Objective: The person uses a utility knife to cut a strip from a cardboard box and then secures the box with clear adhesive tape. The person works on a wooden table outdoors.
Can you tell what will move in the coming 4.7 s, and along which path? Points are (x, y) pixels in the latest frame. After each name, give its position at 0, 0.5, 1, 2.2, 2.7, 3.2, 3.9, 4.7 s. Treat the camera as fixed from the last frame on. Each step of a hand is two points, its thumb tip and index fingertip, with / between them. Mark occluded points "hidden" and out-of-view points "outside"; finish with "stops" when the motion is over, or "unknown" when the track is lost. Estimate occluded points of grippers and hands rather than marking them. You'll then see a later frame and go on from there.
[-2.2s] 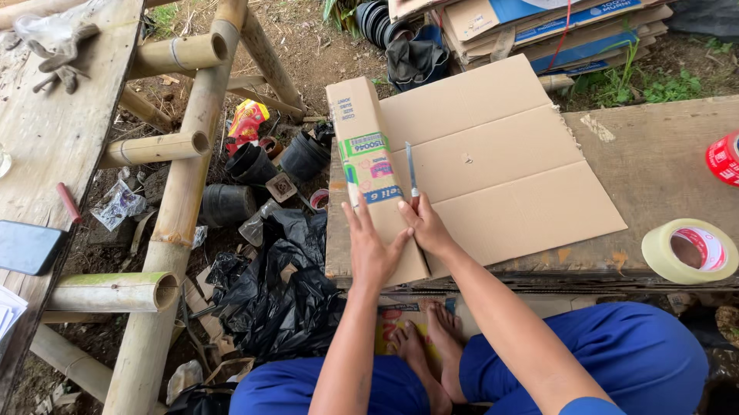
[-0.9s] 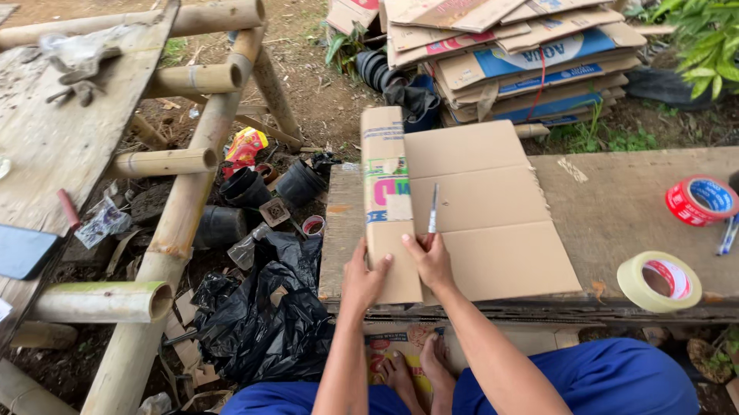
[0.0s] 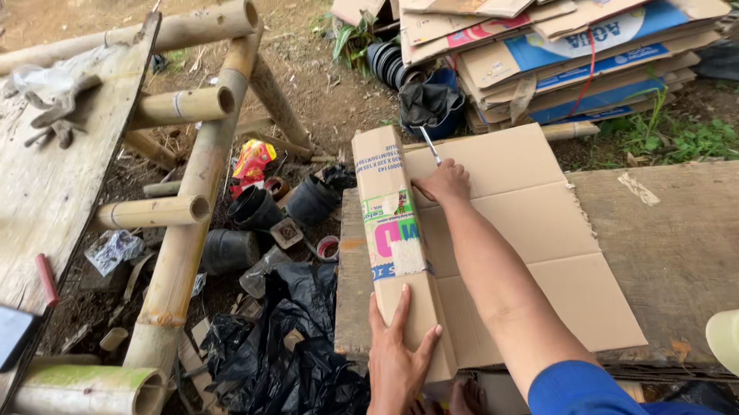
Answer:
folded printed cardboard box: (456, 248) (455, 242) (460, 252) (456, 257) (458, 261) (457, 269) (463, 244) (450, 258)
utility knife: (434, 153) (438, 210) (441, 213) (422, 201) (454, 345) (503, 311) (490, 247) (473, 278)
left hand: (440, 325)/(404, 277) (439, 328)/(401, 280) (436, 330)/(400, 282) (415, 325)/(402, 289) (416, 328)/(403, 289) (417, 336)/(358, 291) (436, 303)/(421, 267) (427, 309)/(427, 277)
right hand: (413, 176)/(450, 161) (436, 240)/(446, 229) (434, 234)/(448, 225) (422, 215)/(423, 216) (473, 380)/(465, 363) (481, 354)/(507, 362) (480, 275)/(488, 279) (443, 312)/(459, 314)

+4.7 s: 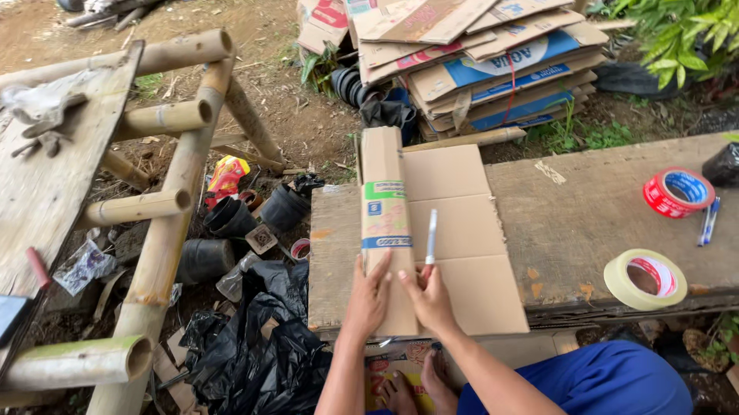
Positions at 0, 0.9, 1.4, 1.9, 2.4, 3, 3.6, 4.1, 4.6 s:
folded printed cardboard box: (410, 231) (403, 231) (402, 235) (404, 237) (407, 237) (412, 238) (413, 225) (424, 223) (400, 231)
utility knife: (431, 248) (421, 157) (408, 162) (408, 190) (426, 312) (458, 247) (454, 250) (479, 252) (451, 228)
left hand: (392, 273)/(391, 247) (403, 288)/(380, 253) (400, 287)/(381, 252) (402, 288)/(383, 253) (399, 284)/(383, 253) (389, 294)/(337, 262) (432, 301)/(421, 247) (433, 281)/(428, 240) (437, 305)/(412, 257)
right hand: (407, 278)/(422, 280) (403, 176)/(430, 169) (417, 176)/(416, 172) (414, 202)/(414, 203) (433, 345)/(431, 322) (424, 281)/(445, 266) (445, 274)/(449, 268) (443, 293)/(466, 285) (459, 238)/(450, 253)

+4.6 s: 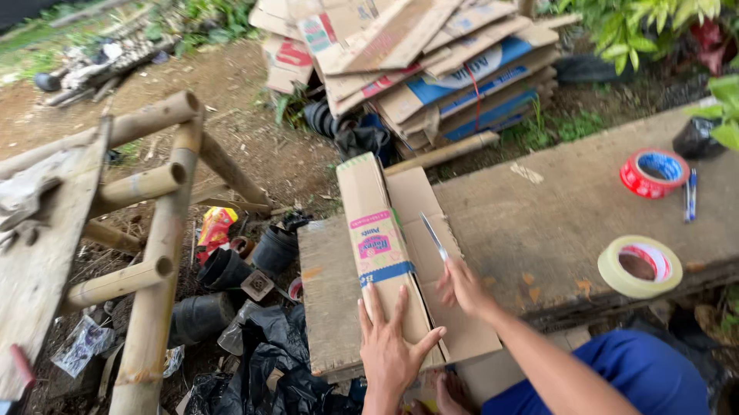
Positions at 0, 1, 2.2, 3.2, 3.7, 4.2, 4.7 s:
folded printed cardboard box: (387, 259) (393, 255) (392, 257) (390, 251) (409, 268) (403, 277) (395, 271)
utility knife: (440, 247) (397, 194) (442, 254) (454, 228) (457, 283) (430, 190) (437, 195)
left hand: (435, 330)/(402, 284) (414, 315)/(409, 284) (414, 327)/(356, 292) (412, 325)/(398, 288) (432, 351)/(399, 308) (425, 354)/(410, 320) (418, 345)/(404, 311)
right hand: (449, 255)/(444, 272) (400, 205)/(400, 209) (417, 291)/(434, 278) (456, 241)/(451, 252) (463, 303)/(456, 312) (439, 205)/(441, 204) (450, 217)/(452, 211)

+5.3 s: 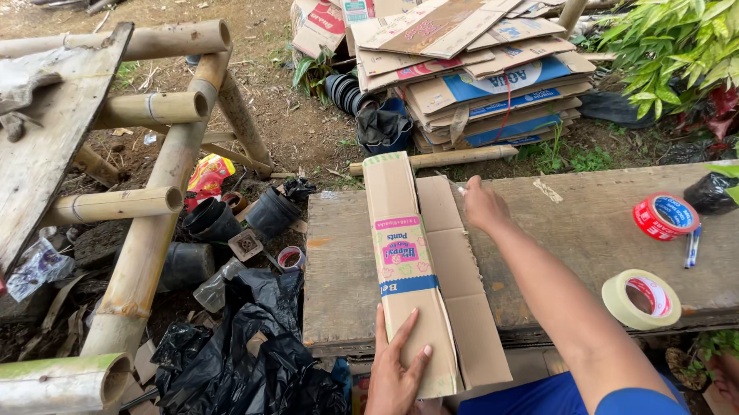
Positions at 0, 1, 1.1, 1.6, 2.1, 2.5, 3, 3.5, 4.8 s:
folded printed cardboard box: (412, 272) (408, 261) (409, 261) (407, 262) (405, 259) (404, 255) (405, 258) (410, 271) (409, 263)
utility knife: (463, 190) (443, 179) (441, 178) (435, 181) (435, 169) (433, 175) (445, 207) (461, 289) (438, 186)
left hand: (427, 349)/(415, 310) (426, 340)/(416, 302) (425, 339)/(416, 302) (425, 339)/(415, 301) (424, 337)/(415, 299) (424, 334)/(413, 297) (425, 339)/(413, 302) (423, 353)/(413, 313) (423, 347)/(412, 310)
right hand: (468, 197)/(472, 192) (453, 197)/(455, 192) (452, 198)/(454, 191) (441, 199)/(445, 196) (447, 181)/(440, 167) (442, 188)/(434, 174) (457, 226)/(447, 210) (475, 325)/(466, 290) (444, 202)/(448, 200)

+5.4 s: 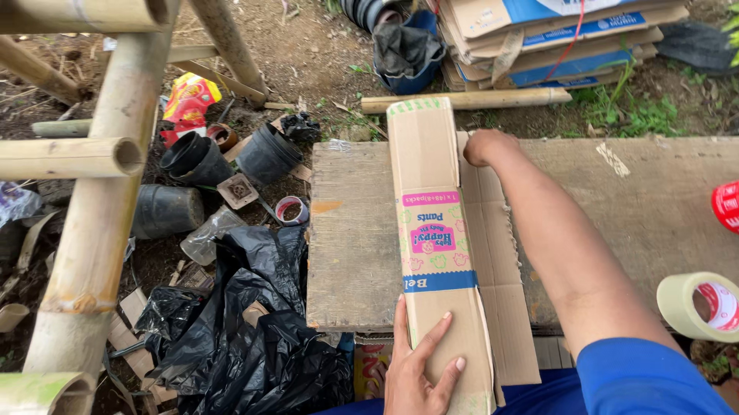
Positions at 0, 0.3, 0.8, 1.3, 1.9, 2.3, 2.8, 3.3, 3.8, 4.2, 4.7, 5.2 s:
utility knife: (469, 136) (478, 137) (484, 126) (476, 129) (471, 130) (469, 133) (476, 195) (511, 171) (482, 148) (476, 147) (490, 189) (530, 240)
left hand: (457, 359)/(447, 315) (459, 357)/(450, 311) (463, 354)/(452, 309) (460, 352)/(449, 303) (462, 350)/(433, 284) (464, 245)/(448, 191) (463, 244)/(449, 191) (467, 259)/(447, 190) (468, 268)/(445, 194) (473, 258)/(448, 183) (477, 249)/(454, 193) (475, 249)/(461, 207)
right hand: (477, 148)/(479, 144) (487, 169)/(489, 156) (493, 147)/(483, 126) (497, 143)/(483, 130) (487, 154)/(487, 146) (477, 152)/(481, 153) (487, 217)/(484, 219) (518, 185)/(513, 196) (492, 165)/(492, 175) (485, 163)/(489, 168) (499, 210)/(502, 208) (531, 259)/(521, 245)

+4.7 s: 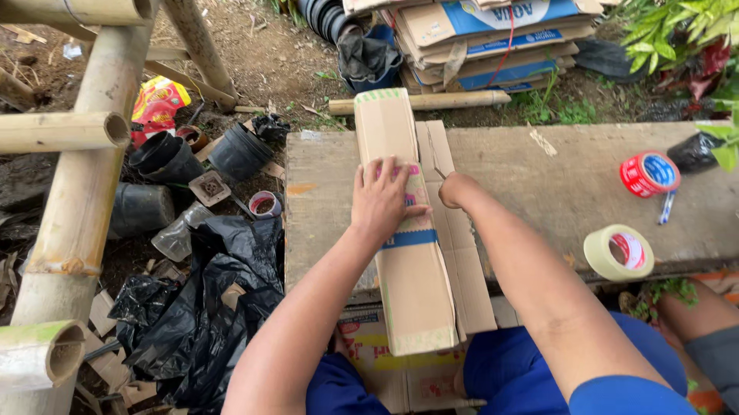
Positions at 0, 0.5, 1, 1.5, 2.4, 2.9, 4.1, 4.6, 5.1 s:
folded printed cardboard box: (409, 221) (410, 223) (407, 226) (407, 220) (410, 219) (410, 214) (411, 212) (409, 204) (411, 214)
utility knife: (441, 175) (475, 212) (437, 136) (431, 132) (437, 129) (439, 129) (444, 160) (460, 197) (447, 171)
left hand: (429, 213)/(406, 165) (427, 212)/(413, 178) (426, 215)/(414, 173) (429, 213)/(415, 173) (432, 201)/(419, 166) (433, 200)/(420, 171) (434, 199)/(422, 167) (423, 187)/(420, 166) (421, 191)/(417, 173)
right hand: (450, 193)/(452, 192) (476, 228)/(468, 218) (443, 146)/(448, 150) (439, 146)/(448, 152) (443, 142)/(447, 139) (453, 140)/(447, 145) (455, 169)/(464, 179) (465, 207)/(472, 217) (454, 178)/(464, 187)

